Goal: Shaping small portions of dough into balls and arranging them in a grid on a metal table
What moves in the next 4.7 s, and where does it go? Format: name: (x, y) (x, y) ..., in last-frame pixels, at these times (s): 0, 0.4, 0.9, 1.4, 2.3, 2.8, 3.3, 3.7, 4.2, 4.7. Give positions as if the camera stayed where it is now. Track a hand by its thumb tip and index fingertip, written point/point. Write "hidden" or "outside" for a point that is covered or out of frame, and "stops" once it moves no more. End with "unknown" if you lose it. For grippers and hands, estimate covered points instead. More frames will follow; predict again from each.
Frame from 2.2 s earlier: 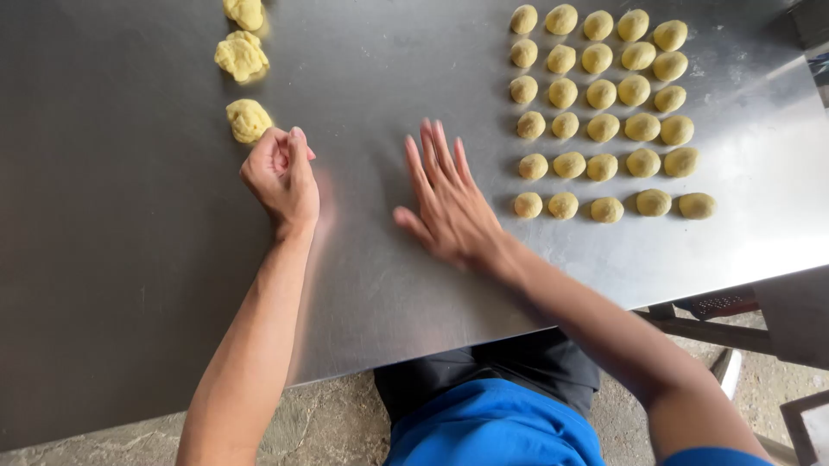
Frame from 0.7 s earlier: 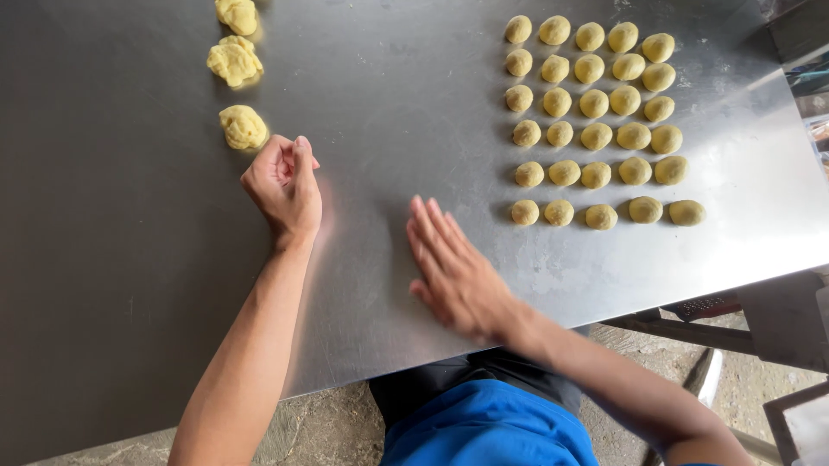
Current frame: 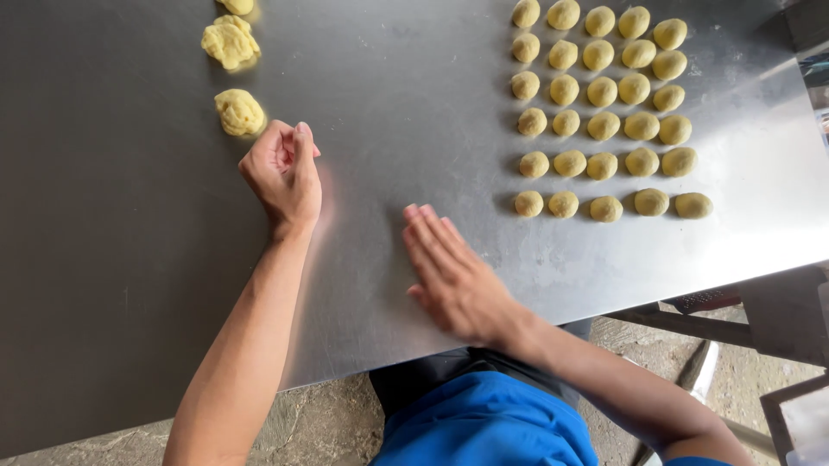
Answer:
left hand: (298, 124)/(309, 156) (290, 126)/(302, 155) (300, 126)/(309, 155) (317, 130)/(318, 164) (307, 130)/(314, 163) (310, 128)/(316, 163) (311, 129)/(316, 158) (307, 126)/(316, 153) (355, 145)/(341, 174) (344, 141)/(340, 168)
right hand: (407, 288)/(404, 232) (405, 178)/(398, 137) (383, 177)/(380, 140) (351, 236)/(335, 187) (367, 200)/(380, 118) (355, 291)/(354, 195) (421, 282)/(427, 206) (353, 179)/(368, 114) (366, 270)/(370, 198) (396, 284)/(416, 189)

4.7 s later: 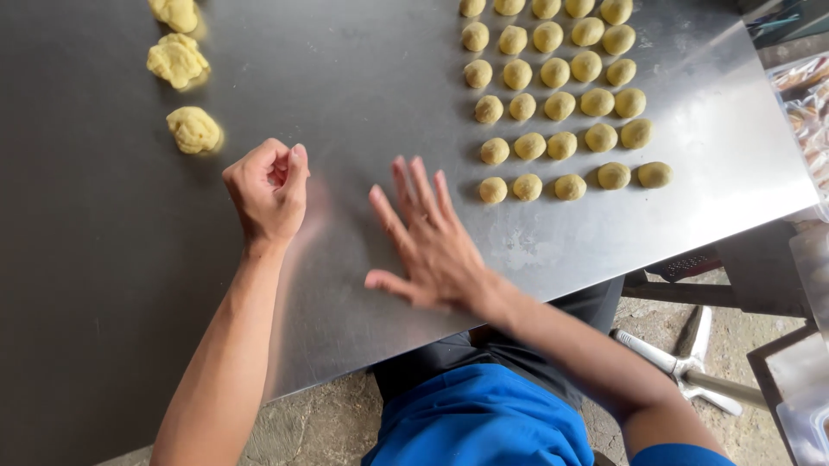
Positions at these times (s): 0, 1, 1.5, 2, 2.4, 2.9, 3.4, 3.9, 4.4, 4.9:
left hand: (296, 149)/(296, 176) (282, 146)/(287, 177) (284, 143)/(293, 175) (285, 145)/(294, 175) (275, 141)/(290, 176) stops
right hand: (362, 285)/(371, 189) (317, 226)/(309, 148) (343, 306)/(337, 214) (378, 284)/(385, 183) (337, 215)/(338, 131) (318, 279)/(304, 194) (388, 310)/(382, 224) (370, 220)/(366, 143) (335, 243)/(326, 165) (347, 321)/(350, 212)

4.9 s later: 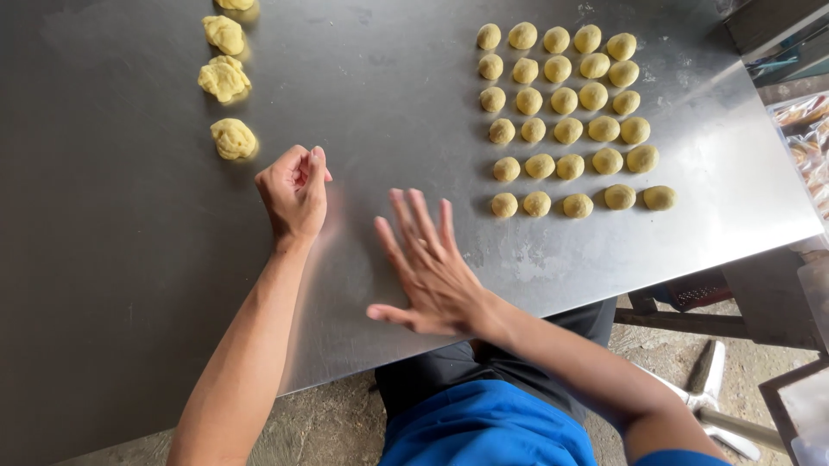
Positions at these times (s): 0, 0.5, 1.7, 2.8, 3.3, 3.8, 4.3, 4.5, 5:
right hand: (366, 320)/(375, 218) (402, 270)/(428, 193) (385, 226)/(389, 165) (353, 191)/(348, 146) (344, 266)/(341, 196) (381, 292)/(377, 217) (404, 241)/(414, 163) (374, 304)/(375, 216) (414, 254)/(423, 184)

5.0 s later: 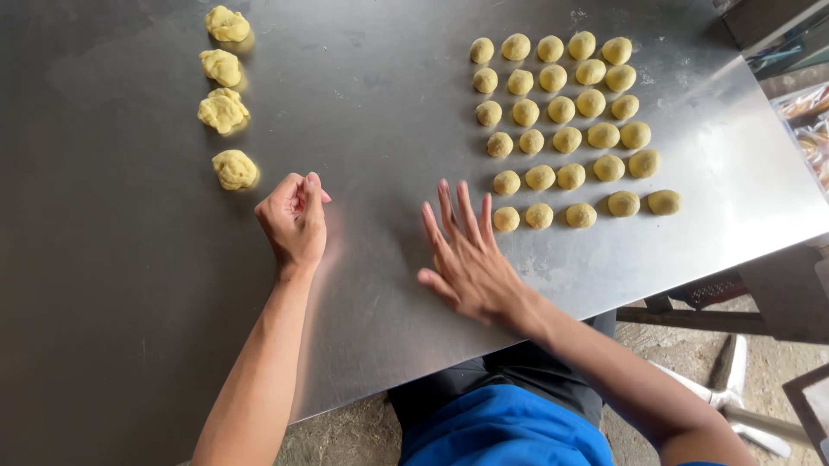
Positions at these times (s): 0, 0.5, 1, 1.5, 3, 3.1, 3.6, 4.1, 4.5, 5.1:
right hand: (416, 277)/(421, 207) (380, 222)/(381, 160) (359, 291)/(357, 221) (379, 316)/(375, 248) (391, 241)/(389, 174) (409, 285)/(411, 211) (389, 217)/(380, 161) (352, 202)/(344, 157) (379, 280)/(376, 228) (379, 266)/(367, 231)

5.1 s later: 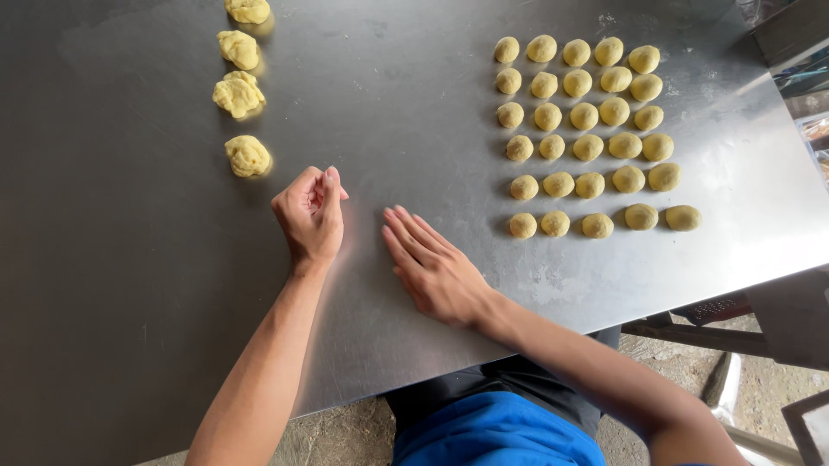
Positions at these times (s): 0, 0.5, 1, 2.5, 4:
right hand: (392, 268)/(381, 231) (409, 286)/(398, 249) (429, 253)/(418, 216) (396, 199)/(389, 164) (358, 223)/(348, 185)

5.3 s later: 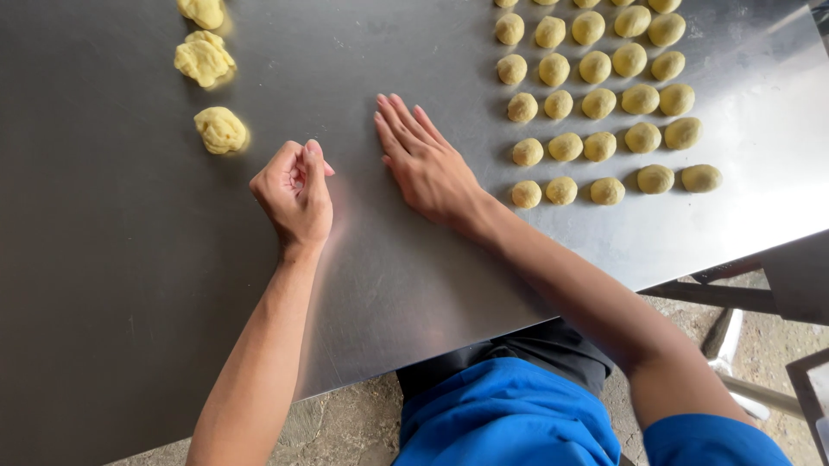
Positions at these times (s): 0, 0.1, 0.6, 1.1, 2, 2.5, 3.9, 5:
right hand: (383, 156)/(377, 117) (406, 189)/(397, 149) (390, 158)/(382, 120) (363, 152)/(358, 110) (380, 233)/(372, 192) (395, 200)/(392, 156) (452, 217)/(421, 182) (446, 219)/(418, 202)

